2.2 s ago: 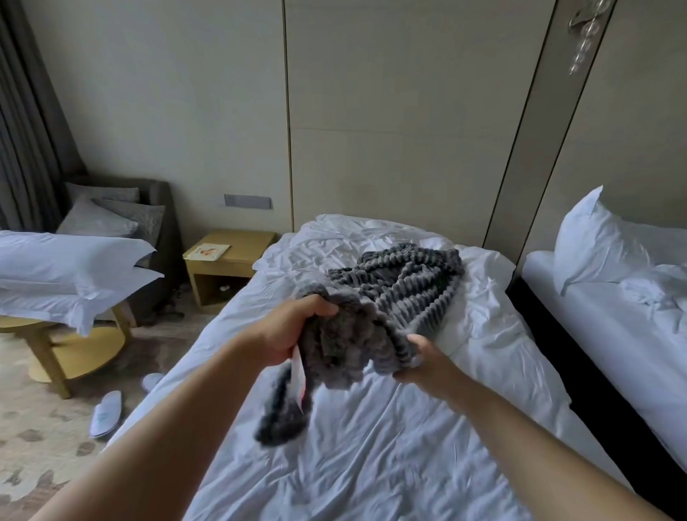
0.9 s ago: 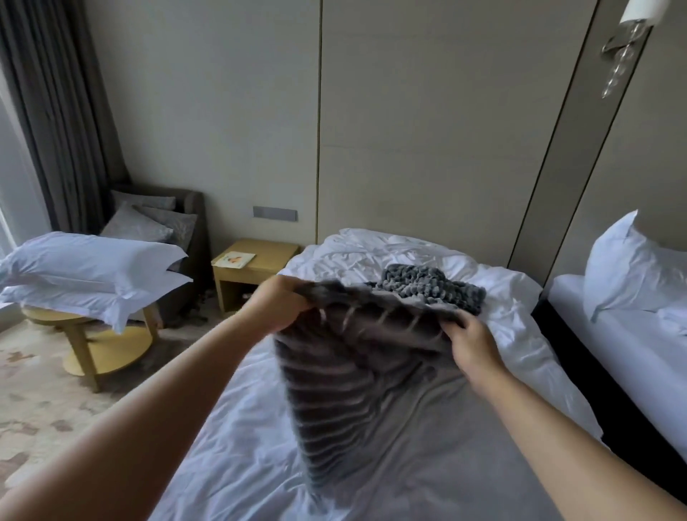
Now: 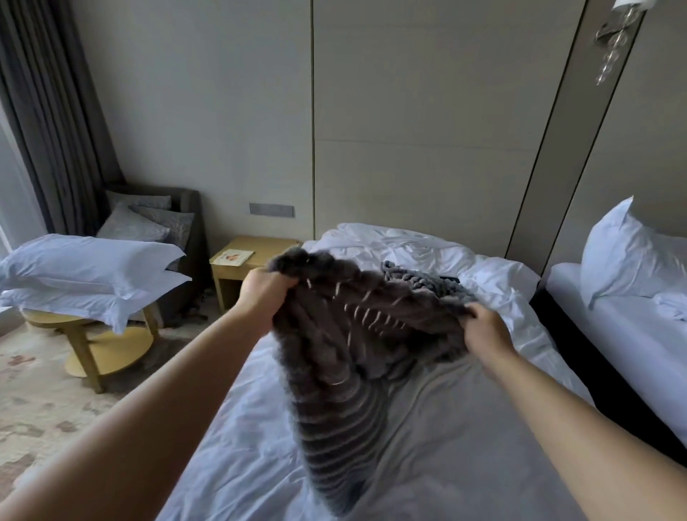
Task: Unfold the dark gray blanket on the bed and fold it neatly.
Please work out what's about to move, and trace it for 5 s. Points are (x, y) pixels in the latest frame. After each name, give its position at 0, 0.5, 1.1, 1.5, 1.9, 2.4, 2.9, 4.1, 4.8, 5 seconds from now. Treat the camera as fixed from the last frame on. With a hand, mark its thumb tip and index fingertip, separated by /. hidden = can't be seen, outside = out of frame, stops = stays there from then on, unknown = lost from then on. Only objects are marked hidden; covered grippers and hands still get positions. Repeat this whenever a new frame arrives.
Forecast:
dark gray ribbed blanket: (360, 338) (366, 381) (342, 370) (356, 401) (355, 404) (338, 372) (374, 410) (366, 395) (374, 408) (365, 399)
left hand: (298, 280)/(299, 278) (374, 329)/(365, 338) (273, 300)/(271, 290) (394, 339)/(386, 341) (377, 328)/(369, 339) (297, 275)/(303, 285) (379, 329)/(382, 304) (333, 255)/(344, 255) (376, 321)/(379, 311) (376, 297)/(380, 307)
right hand: (459, 314)/(449, 317) (379, 318)/(384, 305) (438, 282)/(429, 284) (382, 325)/(375, 312) (394, 369)/(370, 338) (471, 301)/(462, 306) (391, 324)/(383, 302) (420, 371)/(419, 380) (397, 367)/(406, 363) (373, 422)/(374, 390)

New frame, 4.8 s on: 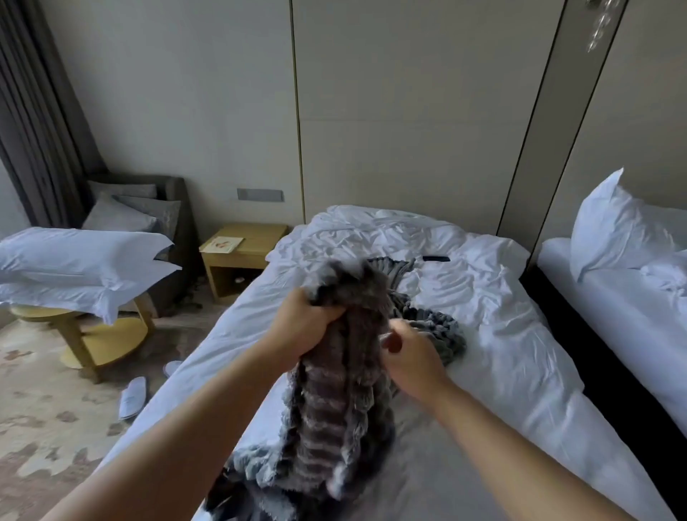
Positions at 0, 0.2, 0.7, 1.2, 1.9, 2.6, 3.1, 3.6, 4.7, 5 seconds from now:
dark gray ribbed blanket: (343, 387) (335, 378) (350, 387) (364, 373) (372, 380) hidden hidden (410, 349) (410, 328) (404, 329)
left hand: (344, 301)/(347, 291) (342, 277)/(346, 287) (356, 382)/(346, 287) (310, 372)/(300, 400) (332, 473)/(319, 468) unknown
right hand: (368, 346)/(377, 341) (346, 400)/(348, 369) (355, 313)/(350, 328) (425, 420)/(420, 421) (401, 392)/(382, 401) unknown

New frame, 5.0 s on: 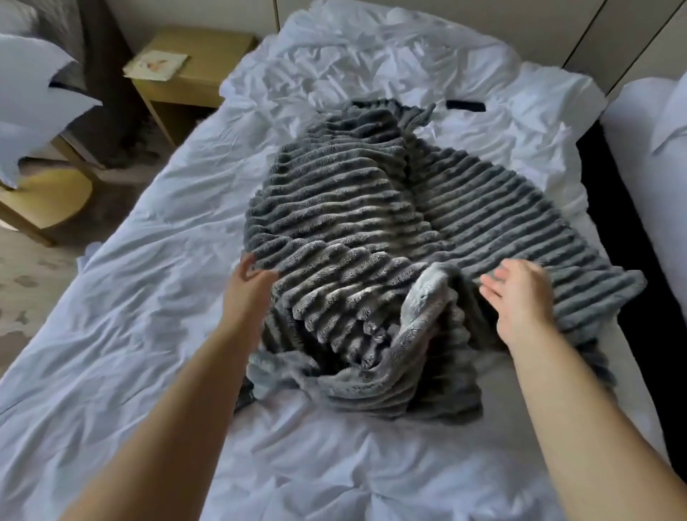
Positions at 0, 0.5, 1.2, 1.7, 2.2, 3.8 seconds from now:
dark gray ribbed blanket: (397, 258) (397, 258) (429, 255) (407, 260) (405, 316) (365, 393)
left hand: (275, 280)/(259, 258) (290, 456)/(299, 447) (296, 282)/(319, 289) (146, 206)/(167, 207) (255, 350)/(252, 352) (313, 478)/(305, 478)
right hand: (500, 266)/(491, 265) (471, 400)/(466, 405) (605, 316)/(589, 290) outside (495, 458)/(488, 455) outside

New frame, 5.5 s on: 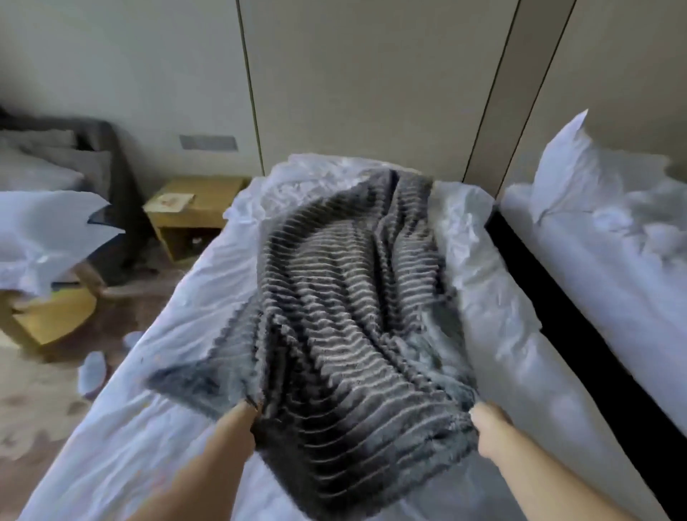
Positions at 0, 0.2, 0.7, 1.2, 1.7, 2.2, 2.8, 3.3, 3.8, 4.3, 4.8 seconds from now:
dark gray ribbed blanket: hidden hidden (371, 328) (364, 327) (356, 335) (355, 322) (378, 277) (389, 262) (384, 270) (393, 268) (383, 259)

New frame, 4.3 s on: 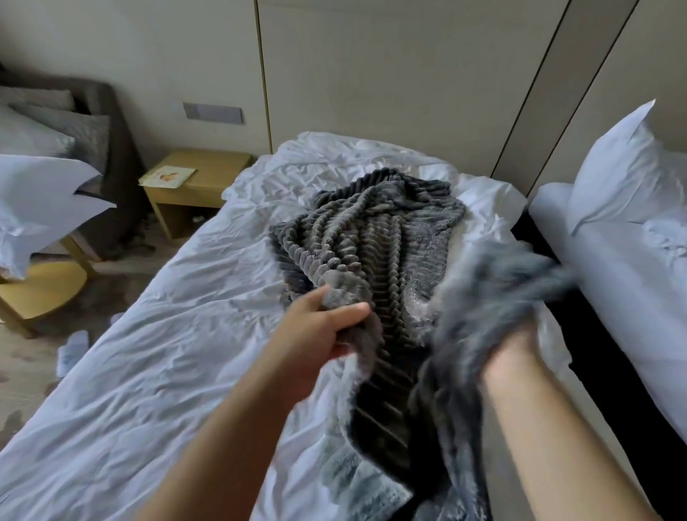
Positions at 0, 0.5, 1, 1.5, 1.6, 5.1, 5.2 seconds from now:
dark gray ribbed blanket: (392, 306) (377, 295) (383, 301) (384, 321) (388, 324) (343, 412) (344, 415)
left hand: (369, 315)/(370, 305) (390, 334)/(389, 333) (375, 346)/(384, 345) (367, 359)/(377, 333) (368, 362)/(386, 346) outside outside
right hand: (474, 294)/(460, 285) (382, 314)/(379, 324) (402, 331)/(399, 317) (464, 298)/(453, 306) (441, 301)/(434, 317) outside outside

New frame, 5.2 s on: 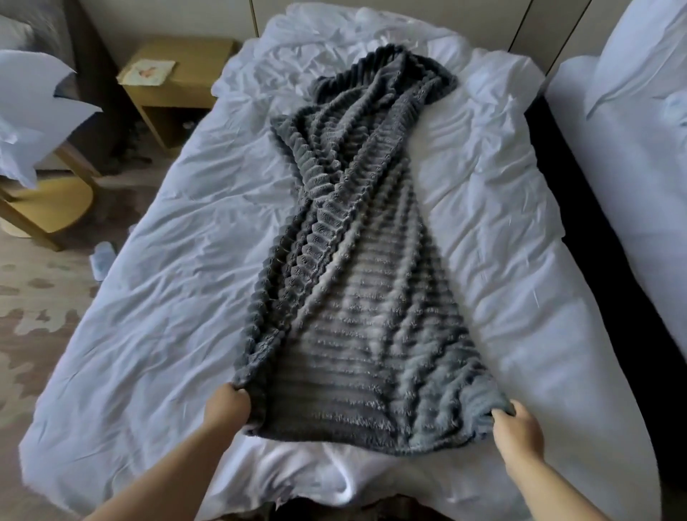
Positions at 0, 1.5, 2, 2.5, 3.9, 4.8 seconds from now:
dark gray ribbed blanket: (365, 263) outside (369, 70) (321, 225) (378, 410) (321, 274)
left hand: (236, 393)/(244, 397) outside unknown
right hand: (501, 411)/(495, 410) outside (582, 40)/(562, 65) (477, 364)/(471, 335) outside (322, 355)/(314, 364)

